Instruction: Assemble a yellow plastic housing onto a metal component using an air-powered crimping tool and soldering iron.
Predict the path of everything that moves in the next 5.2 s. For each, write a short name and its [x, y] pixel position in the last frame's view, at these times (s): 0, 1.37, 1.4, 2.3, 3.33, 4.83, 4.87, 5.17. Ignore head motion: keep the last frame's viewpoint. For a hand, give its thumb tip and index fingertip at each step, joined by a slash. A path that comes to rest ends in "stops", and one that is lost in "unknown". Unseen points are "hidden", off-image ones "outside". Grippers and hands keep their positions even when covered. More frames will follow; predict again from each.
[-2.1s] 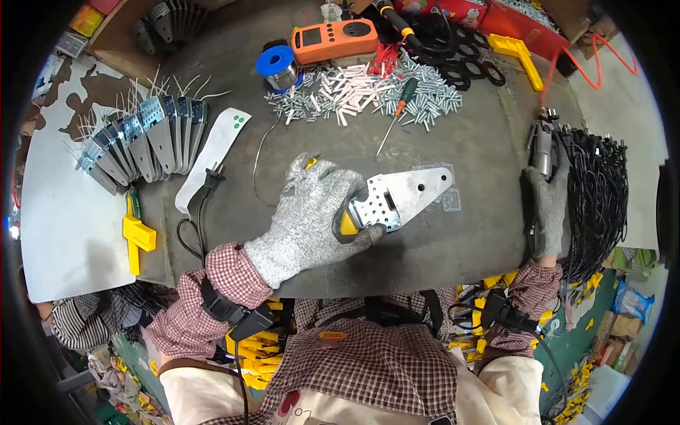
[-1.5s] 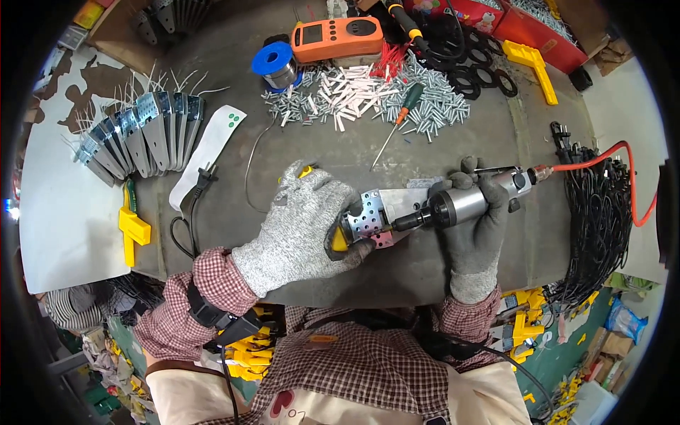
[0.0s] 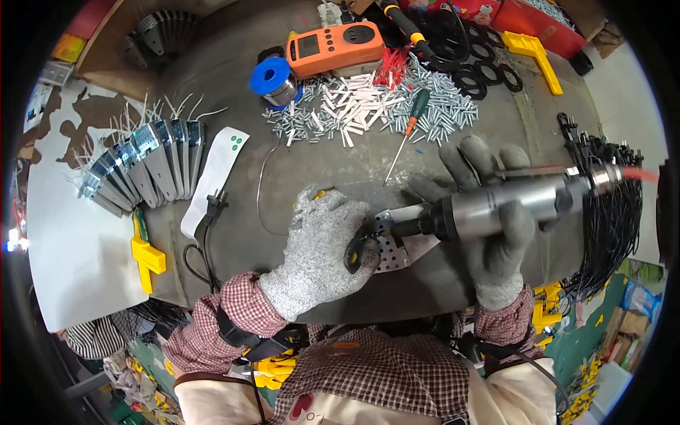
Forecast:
silver pneumatic screwdriver: [499, 208] [481, 226] [480, 225] [472, 215] [481, 243] hidden hidden hidden
yellow pipe welder with metal plate and cord: [359, 246] [352, 274] [352, 274] [351, 274] [349, 274] [312, 295] [321, 280] [304, 260]
white sticker backing strip: [212, 178] [212, 178] [212, 178] [212, 178] [212, 178] [212, 178] [212, 178] [223, 196]
left hand: [359, 247]/[364, 227] [325, 305]/[305, 270] [325, 305]/[305, 270] [318, 303]/[305, 267] [318, 301]/[302, 269] [384, 235]/[358, 209] [383, 221]/[360, 192] [225, 192]/[210, 168]
right hand: [492, 190]/[486, 163] [505, 209]/[496, 179] [504, 209]/[497, 180] [489, 196]/[477, 170] [498, 224]/[480, 194] unknown

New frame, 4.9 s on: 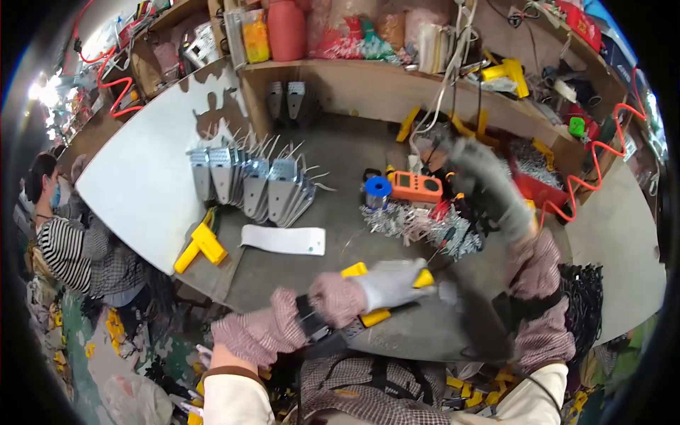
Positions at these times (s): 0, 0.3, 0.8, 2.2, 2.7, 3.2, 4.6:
yellow pipe welder with metal plate and cord: [374, 306] [363, 294] [363, 294] [363, 294] [358, 293] [359, 297] [204, 387]
white sticker backing strip: [283, 240] [286, 248] [297, 241] [335, 230] [307, 241] stops
left hand: [420, 280]/[408, 267] [306, 242]/[305, 221] [307, 240]/[308, 213] [331, 235]/[332, 224] [349, 366]/[345, 319] [353, 358]/[345, 309] [262, 386]/[261, 379]
right hand: [451, 151]/[444, 148] [436, 181]/[434, 175] [434, 182]/[430, 178] [349, 230]/[355, 224] [367, 274]/[356, 263] [426, 198]/[416, 184] [415, 317]/[412, 316]

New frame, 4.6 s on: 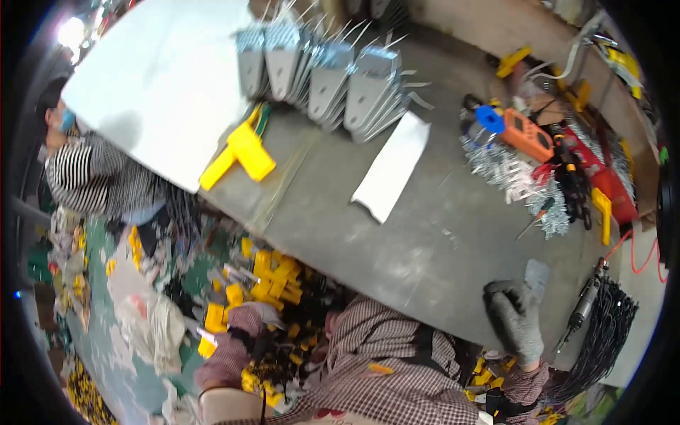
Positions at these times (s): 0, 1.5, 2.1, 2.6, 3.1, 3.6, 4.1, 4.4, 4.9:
metal heating plate with perforated shield: hidden [535, 270] [531, 271] [514, 285] [551, 276] [509, 285] [510, 286] [499, 288] [514, 288]
yellow plastic housing half: [603, 208] [603, 208] [603, 208] [600, 214] [502, 277] [473, 278] [467, 274] [470, 283] [476, 288]
left hand: [283, 325]/[282, 314] [479, 312]/[515, 249] [473, 290]/[488, 234] [473, 311]/[499, 261] [524, 293]/[528, 241] [457, 304]/[483, 252] [440, 323]/[489, 262] [437, 330]/[493, 287] [443, 337]/[496, 288]
right hand: [496, 297]/[491, 294] [520, 303]/[523, 281] [486, 279]/[494, 256] [601, 231]/[608, 227] [515, 330]/[527, 294] [548, 239]/[552, 234] [545, 254]/[543, 251] [500, 280]/[504, 272] [495, 279]/[503, 265]

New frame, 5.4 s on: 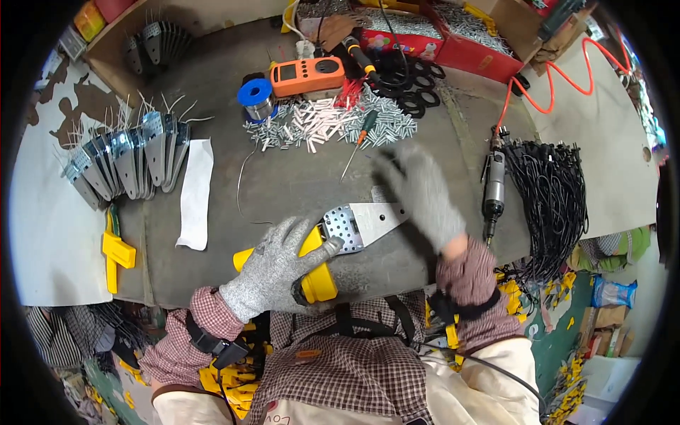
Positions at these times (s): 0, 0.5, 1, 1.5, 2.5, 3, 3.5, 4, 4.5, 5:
silver pneumatic screwdriver: [494, 184] [494, 184] [494, 184] [494, 184] [421, 193] [435, 203] [429, 209] [490, 158] stops
metal heating plate with perforated shield: [361, 224] [366, 223] [359, 218] [363, 223] [364, 228] [362, 222] [365, 220] [331, 217] [310, 220] [288, 255]
yellow plastic housing half: [304, 260] [309, 261] [308, 265] [308, 265] [310, 265] [311, 264] [312, 264] [365, 279] [367, 229] [343, 259]
left hand: [318, 304]/[340, 243] [317, 305]/[337, 236] [323, 308]/[332, 226] [330, 304]/[346, 242] [335, 308]/[348, 243] [327, 309]/[340, 236] [331, 307]/[339, 228] [323, 208]/[298, 234] [303, 148]/[310, 133] [305, 193]/[307, 190]
right hand: [383, 177]/[385, 168] [395, 150]/[405, 139] [352, 254]/[346, 243] [423, 228]/[433, 202] [448, 169]/[445, 158] [461, 181]/[454, 167] [451, 185]/[445, 170] [489, 150]/[500, 141] [408, 232]/[389, 215] [576, 182]/[578, 182]

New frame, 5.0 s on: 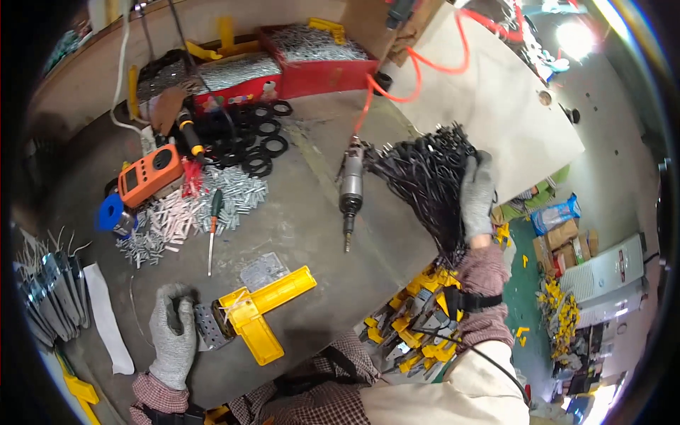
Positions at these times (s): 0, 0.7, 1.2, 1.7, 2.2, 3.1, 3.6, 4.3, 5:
black power cord with plug: hidden [345, 149] [329, 181] [272, 198] [269, 209] [252, 211] [259, 209] [286, 194] [264, 207]
left hand: [184, 300]/[186, 296] [173, 336]/[175, 331] [176, 345]/[175, 337] [246, 316]/[235, 277] [185, 294]/[189, 282] [195, 311]/[197, 295] [203, 311]/[201, 299] [178, 251]/[179, 234] [185, 302]/[185, 293]
right hand: [461, 160]/[464, 158] [346, 160]/[330, 137] [393, 252]/[388, 234] [260, 290]/[258, 278] [213, 285]/[214, 284] [215, 307]/[215, 308] [221, 291]/[225, 305] [225, 262]/[223, 252] [214, 297]/[218, 302]

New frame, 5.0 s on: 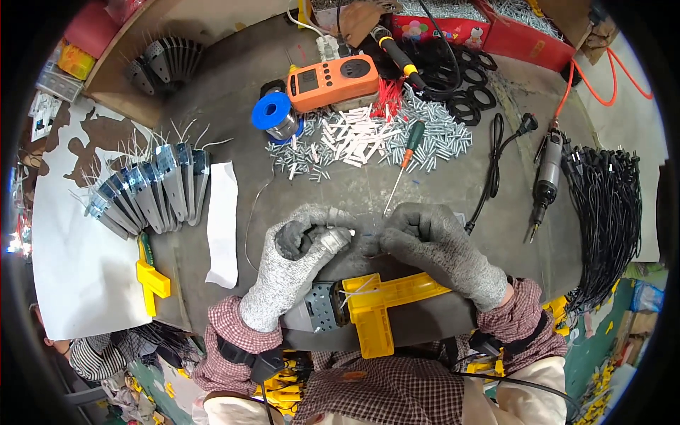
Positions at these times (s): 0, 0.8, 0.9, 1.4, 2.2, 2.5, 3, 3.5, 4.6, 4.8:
black power cord with plug: [493, 165] [493, 165] [493, 164] [495, 165] [492, 164] [509, 162] stops
left hand: [346, 237]/[346, 224] [351, 241]/[355, 234] [349, 238]/[352, 231] [355, 245]/[362, 234] [359, 234]/[364, 235] [255, 266]/[255, 272] [387, 118]/[367, 116] [378, 146]/[376, 141] [381, 239]/[380, 234] [379, 247]/[380, 241]
right hand: [385, 242]/[383, 247] [381, 249]/[381, 256] [381, 249]/[384, 253] [385, 245]/[384, 245] [386, 250]/[375, 225] [425, 222]/[413, 205] [392, 209]/[368, 216] [419, 185]/[398, 194] [393, 228]/[392, 215] [392, 230]/[393, 219]

